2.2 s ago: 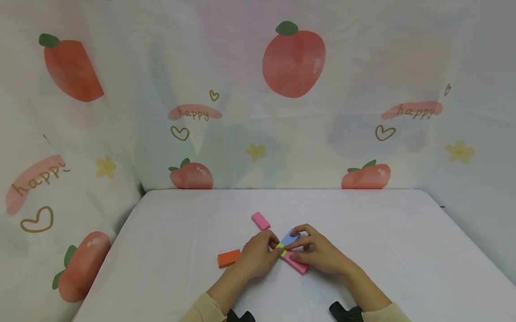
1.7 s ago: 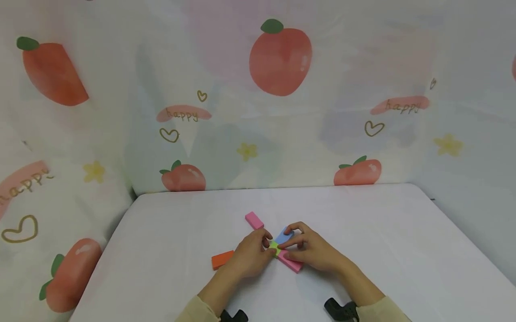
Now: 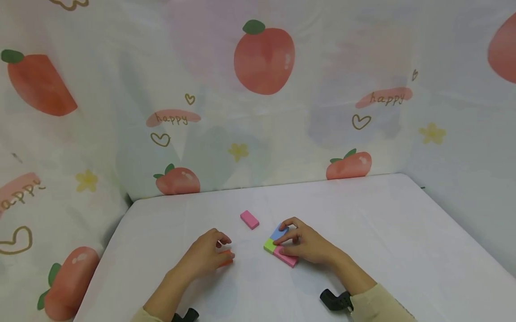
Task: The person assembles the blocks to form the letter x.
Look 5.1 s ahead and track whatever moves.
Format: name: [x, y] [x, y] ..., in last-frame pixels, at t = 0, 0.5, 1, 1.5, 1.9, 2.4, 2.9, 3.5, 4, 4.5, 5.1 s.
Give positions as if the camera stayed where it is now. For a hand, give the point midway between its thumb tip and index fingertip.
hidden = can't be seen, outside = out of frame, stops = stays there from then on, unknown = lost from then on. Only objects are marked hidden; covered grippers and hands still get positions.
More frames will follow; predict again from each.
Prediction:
orange rectangular block: [226, 258] [220, 257] [220, 257] [221, 258] [222, 258] [224, 258] [228, 259] [231, 259] [233, 259] [237, 260] [240, 260]
left hand: [242, 249] [233, 257] [232, 258] [234, 257] [235, 258] [237, 258] [240, 259] [243, 259] [246, 259] [249, 260] [252, 260]

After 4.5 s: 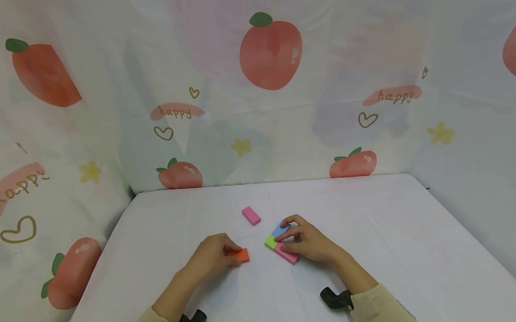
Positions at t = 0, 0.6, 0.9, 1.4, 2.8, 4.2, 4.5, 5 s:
orange rectangular block: [239, 257] [242, 257] [242, 257] [244, 256] [252, 257] [256, 256] stops
left hand: [251, 256] [253, 256] [253, 257] [256, 257] [263, 256] [266, 255] stops

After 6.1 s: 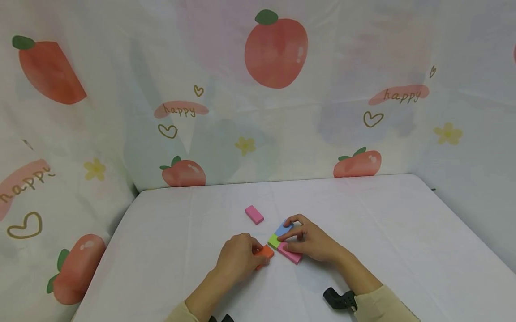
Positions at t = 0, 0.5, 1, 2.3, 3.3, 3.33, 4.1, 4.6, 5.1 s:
left hand: [275, 255] [276, 255] [276, 254] [277, 253] [276, 246] [276, 246] [267, 232] [262, 221] [261, 213]

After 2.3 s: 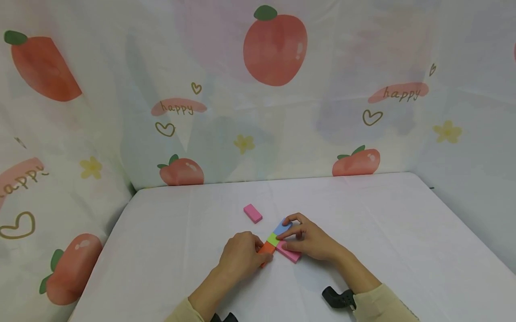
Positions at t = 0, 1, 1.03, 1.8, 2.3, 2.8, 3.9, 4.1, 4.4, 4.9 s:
left hand: [276, 252] [275, 246] [275, 245] [266, 231] [261, 220] [259, 212] [263, 210] stops

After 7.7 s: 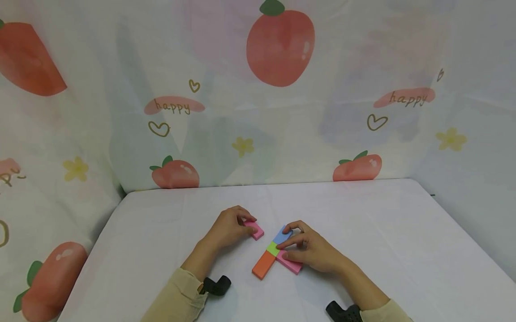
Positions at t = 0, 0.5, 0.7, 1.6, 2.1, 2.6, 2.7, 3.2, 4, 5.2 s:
pink rectangular block: [255, 230] [256, 231] [256, 232] [257, 233] [257, 234] [258, 235] [258, 236] [259, 237] stops
left hand: [265, 225] [267, 227] [266, 227] [268, 229] [268, 230] [269, 232] [269, 232] [270, 233] [271, 234] [272, 236]

